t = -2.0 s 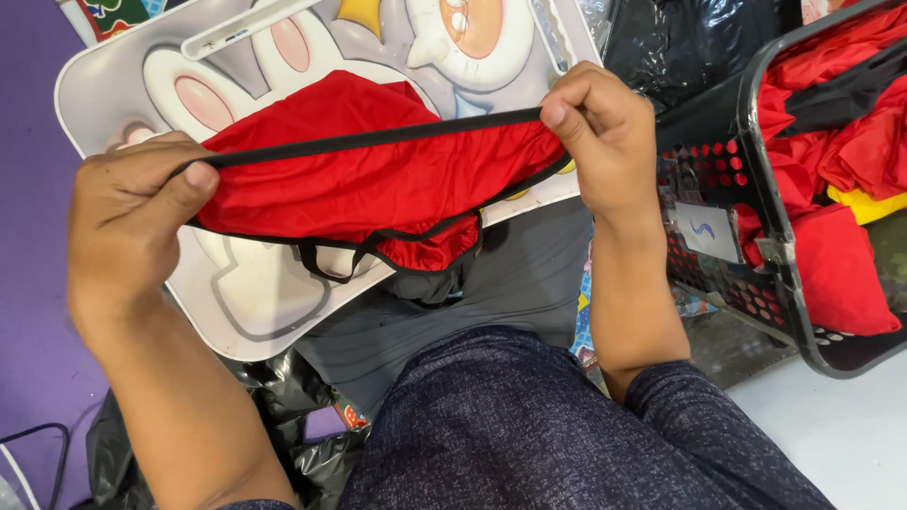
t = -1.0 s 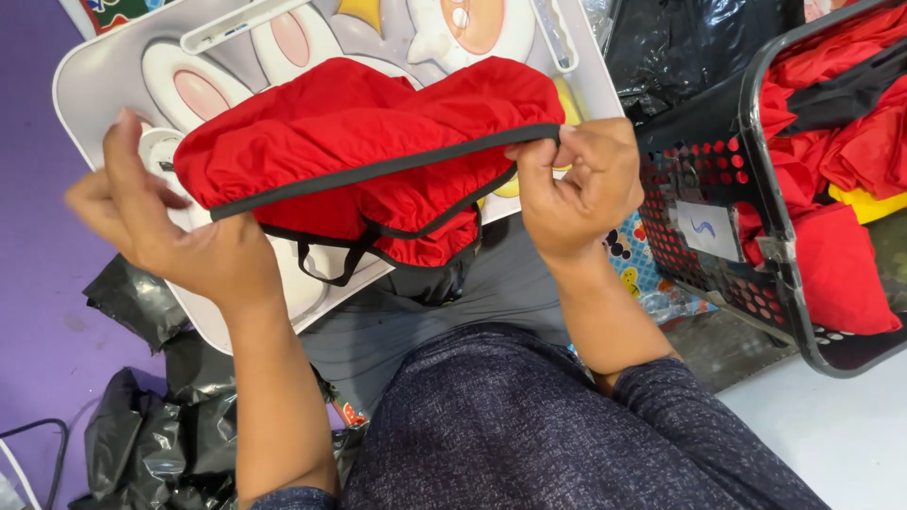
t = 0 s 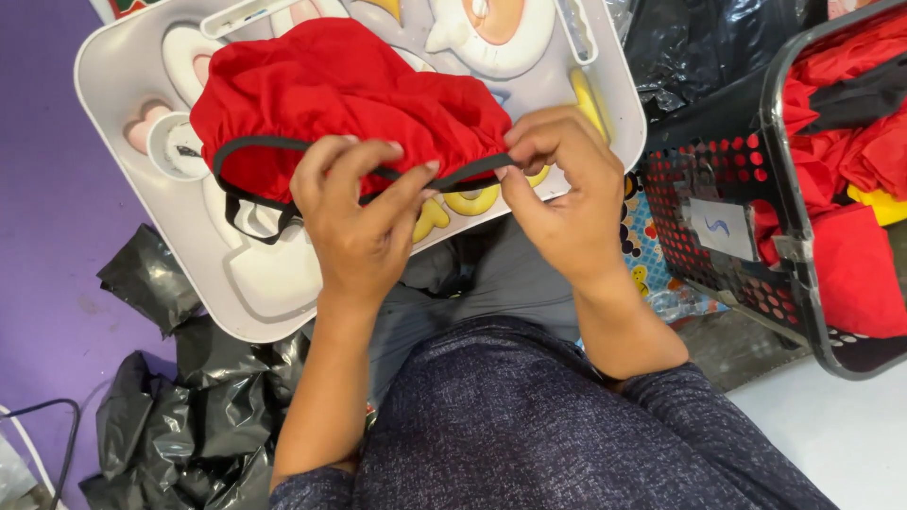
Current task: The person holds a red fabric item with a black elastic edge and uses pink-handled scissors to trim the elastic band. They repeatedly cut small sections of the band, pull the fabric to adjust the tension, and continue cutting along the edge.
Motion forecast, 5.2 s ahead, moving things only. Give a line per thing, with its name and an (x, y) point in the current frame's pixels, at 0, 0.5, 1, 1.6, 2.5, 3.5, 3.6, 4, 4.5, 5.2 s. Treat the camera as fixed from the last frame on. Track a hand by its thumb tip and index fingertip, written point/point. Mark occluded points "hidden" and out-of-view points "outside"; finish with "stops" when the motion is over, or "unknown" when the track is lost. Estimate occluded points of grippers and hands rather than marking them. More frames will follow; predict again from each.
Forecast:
red fabric cover with black elastic edge: (340, 113) (373, 134) (367, 129) (379, 131) (370, 116) (390, 120) (389, 116) (381, 122) (392, 121) (413, 119)
left hand: (434, 191)/(426, 163) (370, 192)/(382, 202) (333, 199)/(344, 214) (342, 180)/(362, 187) (439, 186)/(432, 177) (447, 202)/(442, 185) (446, 202)/(440, 184) (464, 219)/(435, 198) (454, 219)/(454, 201) (393, 191)/(431, 209)
right hand: (505, 170)/(515, 154) (549, 138)/(535, 147) (548, 175)/(545, 193) (551, 170)/(549, 177) (533, 178)/(549, 175) (503, 193)/(500, 191) (502, 195)/(494, 196) (493, 195)/(491, 195) (493, 206)/(500, 202) (560, 161)/(542, 180)

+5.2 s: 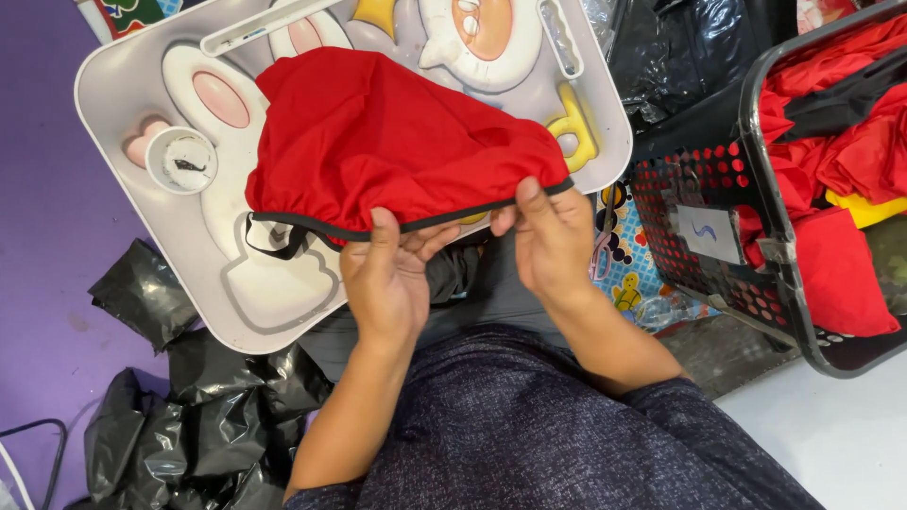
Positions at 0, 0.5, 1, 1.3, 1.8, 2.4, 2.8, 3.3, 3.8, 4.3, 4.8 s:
red fabric cover with black elastic edge: (390, 144) (399, 155) (385, 151) (396, 154) (385, 148) (395, 133) (397, 141) (406, 148) (417, 148) (428, 140) (428, 150)
left hand: (374, 211)/(411, 226) (292, 236)/(316, 261) (358, 215)/(372, 247) (375, 224)/(400, 237) (282, 220)/(299, 211) (378, 206)/(365, 194) (416, 222)/(410, 200) (437, 302)/(436, 266) (408, 222)/(412, 216) (469, 261)/(428, 216) (403, 221)/(408, 217)
right hand: (527, 177)/(513, 195) (601, 140)/(584, 176) (544, 175)/(493, 185) (472, 190)/(465, 180) (581, 138)/(576, 165) (524, 168)/(508, 183) (427, 210)/(424, 177) (475, 172)/(479, 155) (457, 202)/(450, 179) (467, 195)/(466, 196) (454, 217)/(442, 217)

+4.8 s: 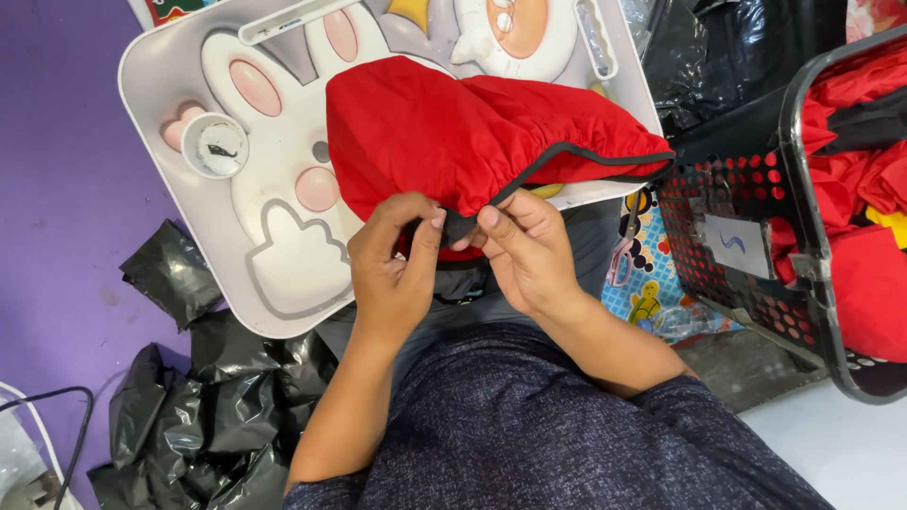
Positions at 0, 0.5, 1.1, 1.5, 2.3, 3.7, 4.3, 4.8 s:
red fabric cover with black elastic edge: (465, 142) (479, 142) (484, 200) (454, 231) (422, 260) (393, 298) (394, 299) (419, 319)
pink-handled scissors: (626, 238) (626, 238) (636, 219) (630, 227) (641, 202) (496, 272) (529, 234) (571, 205)
left hand: (436, 212)/(441, 208) (463, 221)/(466, 207) (393, 198)/(400, 200) (375, 222)/(389, 210) (364, 269)/(372, 256) (399, 298)/(421, 302) (399, 289)/(416, 281) (383, 270)/(392, 284)
right hand: (485, 211)/(473, 211) (498, 189)/(484, 204) (635, 224)/(652, 224) (614, 243)/(630, 241) (624, 242)/(628, 234) (543, 312)/(527, 284) (529, 312)/(550, 266) (484, 291)/(534, 243)

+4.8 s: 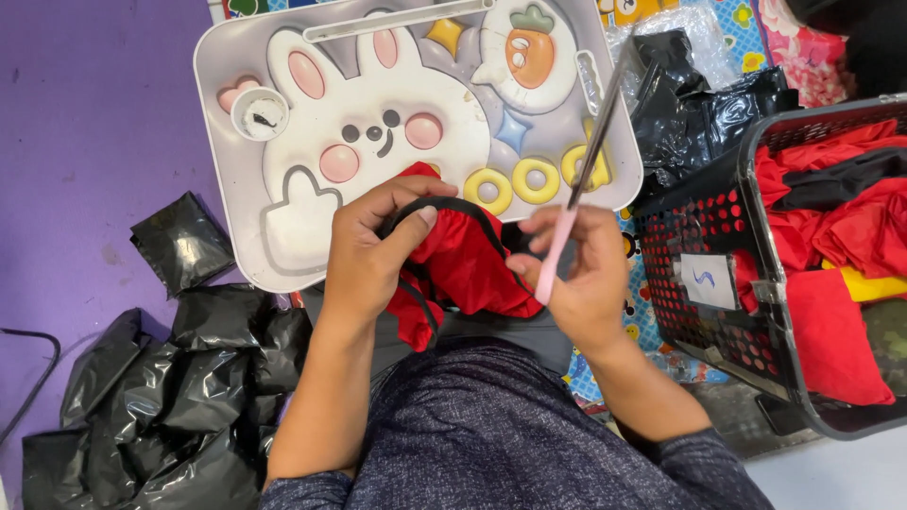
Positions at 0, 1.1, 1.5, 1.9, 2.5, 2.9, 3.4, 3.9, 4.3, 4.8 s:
red fabric cover with black elastic edge: (453, 258) (463, 265) (458, 266) (447, 270) (444, 268) (442, 278) (445, 279) (441, 280) (445, 296) (439, 297)
pink-handled scissors: (575, 195) (513, 232) (507, 234) (509, 234) (522, 241) (507, 242) (514, 239) (530, 247) stops
left hand: (433, 213)/(438, 225) (434, 215)/(450, 221) (438, 221)/(454, 224) (440, 221)/(457, 224) (437, 225)/(456, 231) (444, 232)/(457, 244) (445, 230)/(460, 241) (441, 228)/(458, 238) (441, 237)/(450, 245) (431, 239)/(448, 242)
right hand: (503, 256)/(546, 221) (536, 292)/(540, 254) (536, 285)/(542, 253) (548, 273)/(547, 246) (533, 304)/(555, 259) (536, 288)/(540, 256) (536, 275)/(553, 256) (536, 301)/(561, 264) (538, 293)/(553, 269) (552, 281)/(554, 263)

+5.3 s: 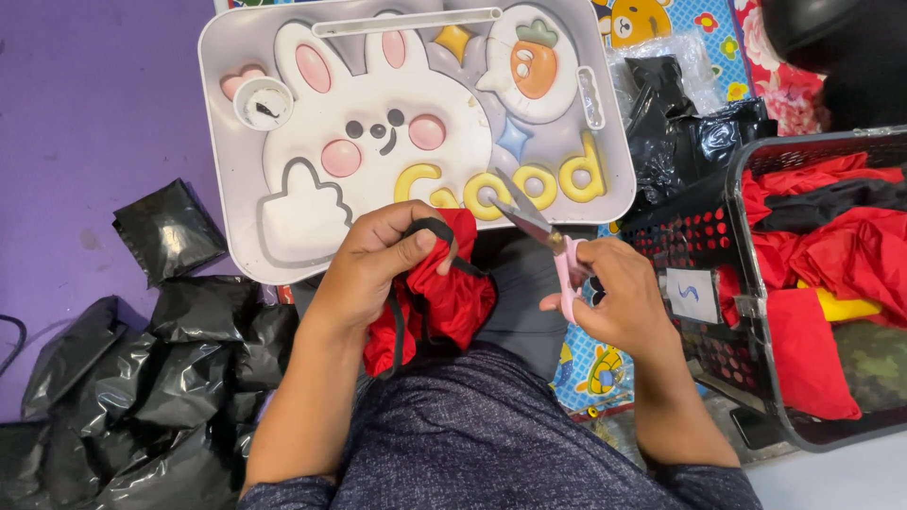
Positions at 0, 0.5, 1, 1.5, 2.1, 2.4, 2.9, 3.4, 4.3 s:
red fabric cover with black elastic edge: (437, 290) (415, 271) (413, 273) (410, 273) (408, 273) (407, 273) (405, 274) (405, 278) (398, 278)
pink-handled scissors: (553, 239) (525, 259) (528, 257) (560, 243) (527, 262) (527, 261) (537, 255) (540, 246) (522, 261)
left hand: (433, 234)/(449, 246) (448, 242)/(460, 256) (443, 247)/(452, 261) (438, 243)/(451, 251) (442, 246)/(449, 262) (442, 248)/(450, 264) (441, 248)/(451, 260) (444, 256)/(446, 266) (445, 262)/(448, 261)
right hand: (548, 289)/(567, 268) (543, 304)/(556, 272) (558, 290)/(559, 268) (566, 291)/(579, 268) (547, 300)/(558, 281) (547, 294)/(560, 278) (553, 291)/(570, 270) (563, 277)/(568, 262) (549, 293)/(553, 278)

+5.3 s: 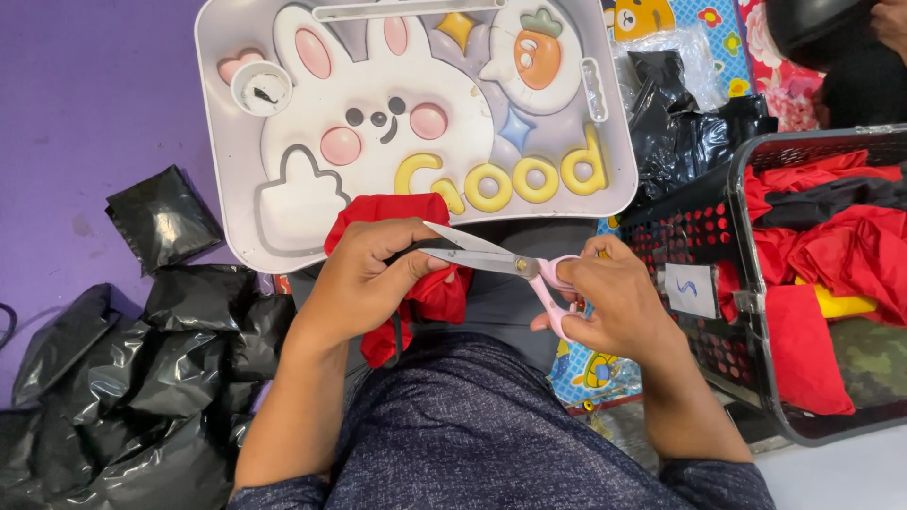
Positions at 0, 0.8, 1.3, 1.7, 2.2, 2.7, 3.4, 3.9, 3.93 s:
red fabric cover with black elastic edge: (414, 276) (410, 275) (408, 274) (406, 274) (409, 254) (455, 192) (449, 219) (443, 214) (443, 214)
pink-handled scissors: (520, 265) (547, 253) (521, 263) (535, 249) (585, 184) (611, 113) (553, 103) (551, 206) (553, 207)
left hand: (442, 251)/(451, 264) (436, 251)/(451, 261) (438, 253)/(449, 266) (434, 250)/(449, 257) (453, 240)/(464, 238) (459, 177)/(457, 192) (441, 197)/(422, 160) (447, 189)/(439, 161) (447, 190)/(440, 163)
right hand: (538, 310)/(554, 290) (554, 297)/(570, 278) (541, 298)/(557, 280) (545, 288)/(563, 273) (516, 268)/(543, 236) (493, 206)/(550, 162) (479, 184)/(508, 163) (530, 271)/(561, 243) (535, 271)/(566, 244)

